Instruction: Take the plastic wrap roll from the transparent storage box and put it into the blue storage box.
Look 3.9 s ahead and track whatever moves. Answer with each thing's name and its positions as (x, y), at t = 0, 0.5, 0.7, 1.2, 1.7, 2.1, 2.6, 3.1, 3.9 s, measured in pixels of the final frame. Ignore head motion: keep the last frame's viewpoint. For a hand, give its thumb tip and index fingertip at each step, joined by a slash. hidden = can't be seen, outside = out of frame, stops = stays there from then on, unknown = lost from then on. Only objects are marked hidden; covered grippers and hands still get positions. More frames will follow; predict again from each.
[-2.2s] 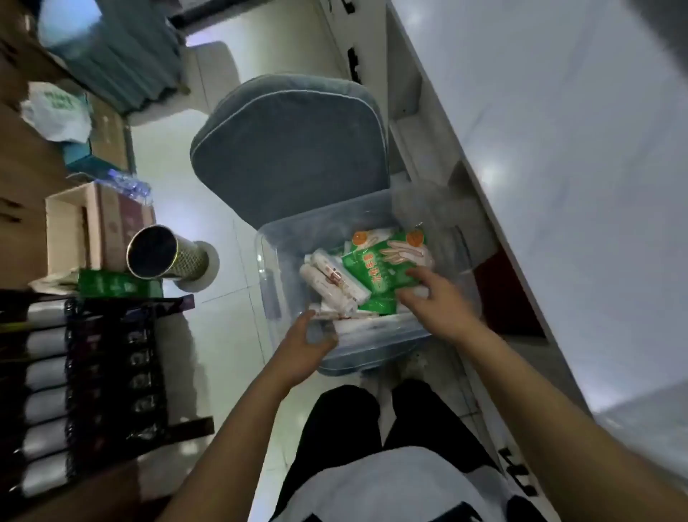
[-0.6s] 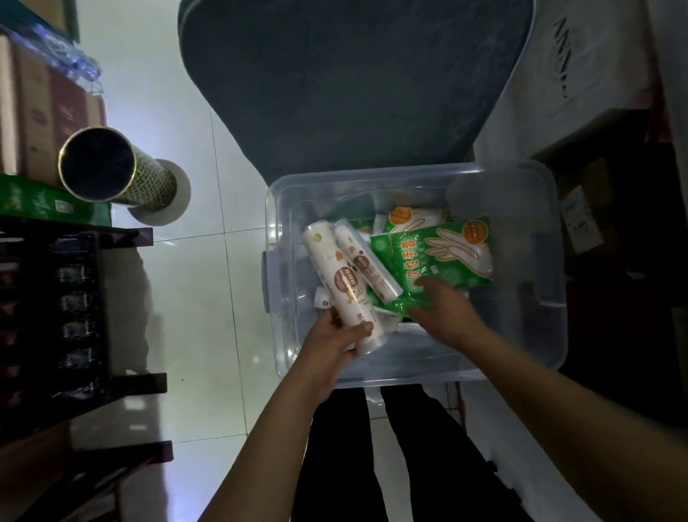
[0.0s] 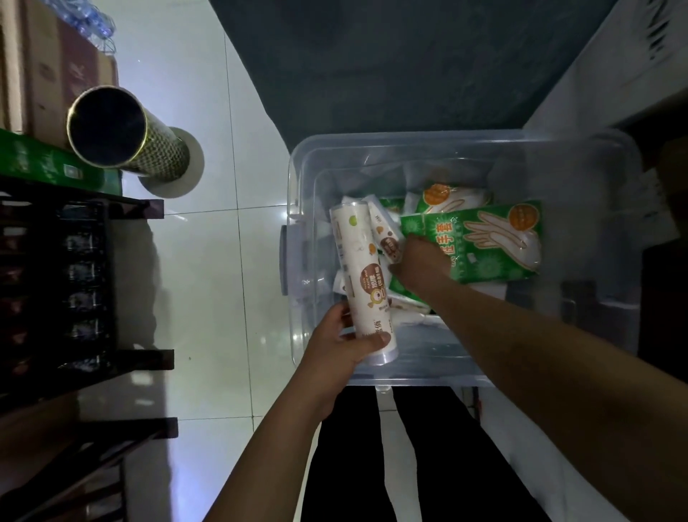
larger plastic wrap roll with printed label: (365, 280) (350, 281) (370, 262) outside hidden hidden hidden hidden hidden
smaller plastic wrap roll with printed label: (387, 239) (416, 256) (494, 261) hidden hidden hidden outside outside outside
left hand: (388, 333)/(368, 301) (371, 347)/(359, 311) (388, 356)/(377, 303) outside unknown
right hand: (390, 268)/(406, 250) (407, 287)/(422, 272) (468, 305)/(476, 278) unknown

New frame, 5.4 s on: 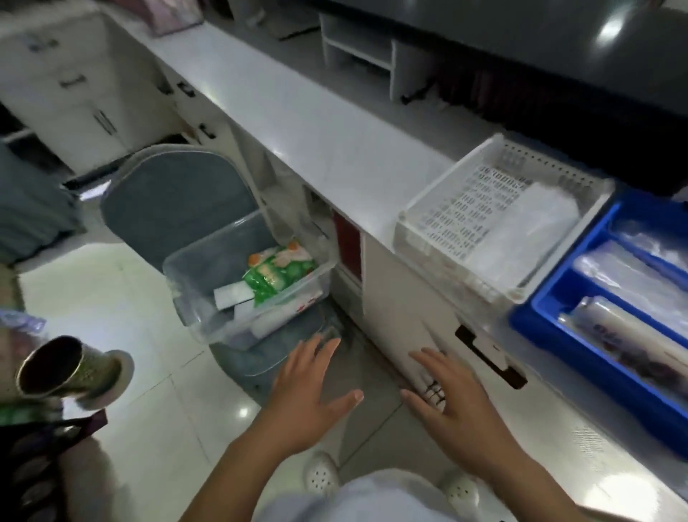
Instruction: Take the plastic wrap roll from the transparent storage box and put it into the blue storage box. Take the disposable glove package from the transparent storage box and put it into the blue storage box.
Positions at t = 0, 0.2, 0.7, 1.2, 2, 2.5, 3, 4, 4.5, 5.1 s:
green disposable glove package: (279, 272) (279, 272) (279, 272) (279, 272) (276, 271) (286, 287) (277, 258) (298, 240) (272, 217) (216, 241)
green disposable glove package: (261, 257) (261, 257) (261, 257) (261, 257) (261, 257) (261, 257) (261, 257) (268, 264) (205, 251) (138, 258)
left hand: (356, 388)/(332, 331) (277, 374)/(257, 328) (196, 326)/(181, 303) (201, 265)/(195, 256) (241, 299)/(241, 296) (237, 299)/(236, 294) (238, 296)/(239, 295) (265, 270)/(265, 274) (206, 256)/(203, 250) (151, 247)/(159, 241)
right hand: (396, 391)/(400, 348) (319, 371)/(328, 330) (251, 287)/(258, 266) (248, 247)/(256, 236) (278, 265)/(268, 250) (287, 268)/(287, 267) (287, 253)/(288, 252) (296, 239)/(286, 229) (278, 214)/(274, 209) (229, 224)/(228, 222)

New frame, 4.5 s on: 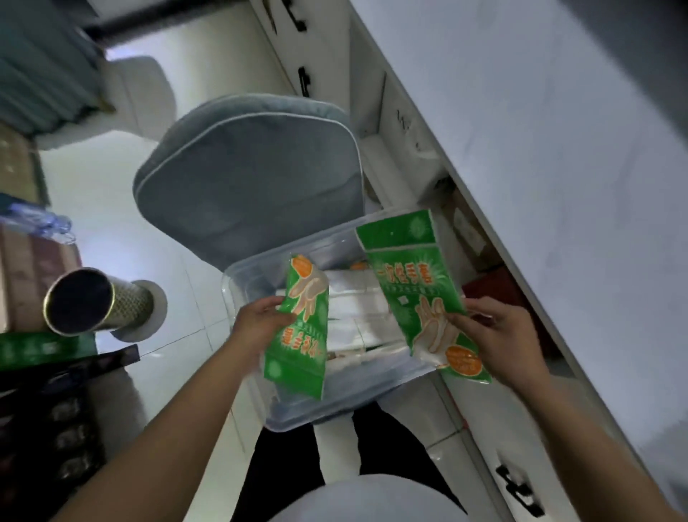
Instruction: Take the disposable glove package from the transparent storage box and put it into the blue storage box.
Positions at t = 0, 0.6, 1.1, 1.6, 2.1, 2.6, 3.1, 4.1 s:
green disposable glove package: (421, 296) (343, 381) outside outside hidden hidden hidden hidden
green disposable glove package: (299, 326) (193, 379) (224, 461) outside hidden hidden hidden hidden
left hand: (296, 321)/(289, 302) (220, 342)/(233, 319) (246, 417)/(260, 395) outside unknown
right hand: (448, 319)/(445, 309) (386, 389)/(385, 385) outside unknown

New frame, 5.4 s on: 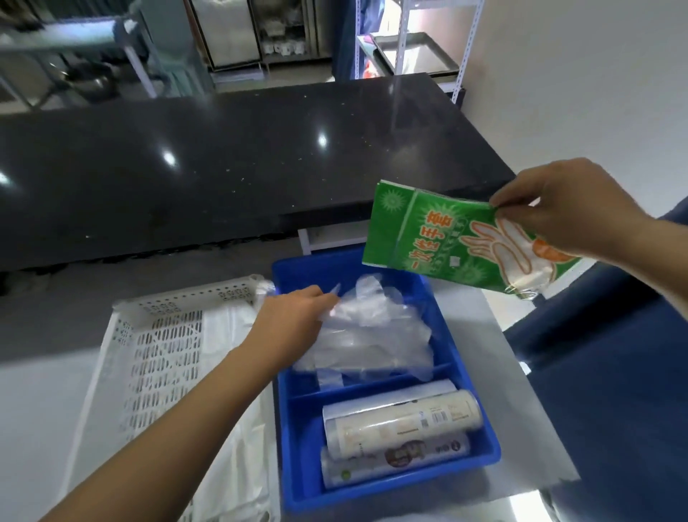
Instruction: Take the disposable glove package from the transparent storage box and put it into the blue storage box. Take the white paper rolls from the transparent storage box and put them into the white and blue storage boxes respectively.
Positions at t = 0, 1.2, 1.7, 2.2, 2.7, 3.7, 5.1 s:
green disposable glove package: (468, 242) (336, 256) (347, 262) (347, 262) (346, 265) (348, 266) hidden
loose clear plastic gloves: (365, 317) (370, 299) (358, 288) (361, 289) (354, 291) (354, 291) hidden
left hand: (318, 308)/(335, 301) (339, 290)/(357, 276) (340, 298)/(353, 258) (316, 296)/(329, 295) (282, 254)/(270, 247) (288, 265)/(289, 262) outside
right hand: (498, 211)/(485, 203) (369, 242)/(364, 231) (385, 299)/(383, 300) (403, 275)/(401, 270) (403, 237)/(413, 221) (400, 252)/(403, 241) outside

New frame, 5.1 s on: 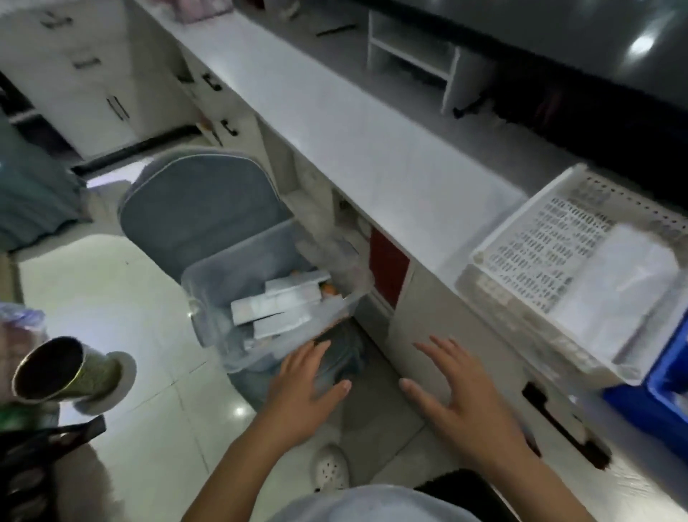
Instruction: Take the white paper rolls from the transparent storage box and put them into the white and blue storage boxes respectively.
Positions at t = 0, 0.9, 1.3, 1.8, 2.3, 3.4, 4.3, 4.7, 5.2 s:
banded bundle of white bags: (276, 302) (276, 302) (276, 302) (276, 302) (276, 302) (269, 280) (293, 234) (447, 251) (543, 261)
banded bundle of translucent white bags: (297, 281) (297, 281) (297, 281) (294, 282) (295, 274) (315, 267) (386, 291) (558, 352) outside
left hand: (345, 378)/(326, 334) (230, 311)/(219, 304) (255, 322)/(250, 317) (268, 329)/(263, 314) (288, 336)/(287, 325) (257, 285)/(258, 281) (273, 227)/(292, 220) (450, 230)/(455, 213) (549, 236)/(557, 226)
right hand: (397, 379)/(404, 335) (281, 279)/(292, 269) (298, 291)/(305, 279) (291, 287)/(290, 279) (298, 269)/(293, 268) (317, 263)/(319, 257) (388, 285)/(398, 269) (593, 351)/(620, 342) outside

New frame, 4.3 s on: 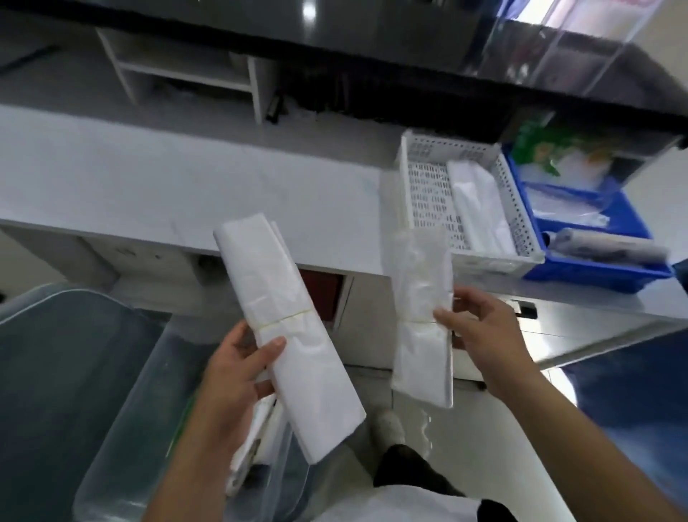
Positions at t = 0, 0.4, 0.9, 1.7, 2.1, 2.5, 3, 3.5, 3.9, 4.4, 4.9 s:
banded bundle of white bags: (288, 334) (437, 252) (466, 215) (444, 208) (442, 214) (442, 213) (436, 203) stops
banded bundle of translucent white bags: (423, 317) (542, 270) (591, 249) (586, 230) (580, 236) (594, 244) (675, 220) outside outside (667, 177) (587, 199)
loose stack of clear plastic bags: (566, 208) (566, 208) (566, 208) (566, 208) (566, 208) (566, 208) (566, 208) (573, 213) (575, 211) (609, 212) (599, 212)
left hand: (280, 345)/(274, 320) (448, 235)/(424, 217) (468, 197)/(463, 186) (471, 209)/(449, 175) (467, 231)/(460, 190) (463, 215)/(449, 186) (519, 190)/(522, 175) (551, 224)/(563, 213) (554, 214)/(561, 212) (573, 202)/(579, 212) (573, 202)/(581, 203)
right hand: (431, 312)/(430, 294) (560, 260)/(564, 244) (605, 242)/(607, 232) (606, 226)/(613, 216) (603, 230)/(609, 224) (614, 239)/(624, 232) outside outside outside (681, 171)/(668, 162) (584, 187)/(570, 184)

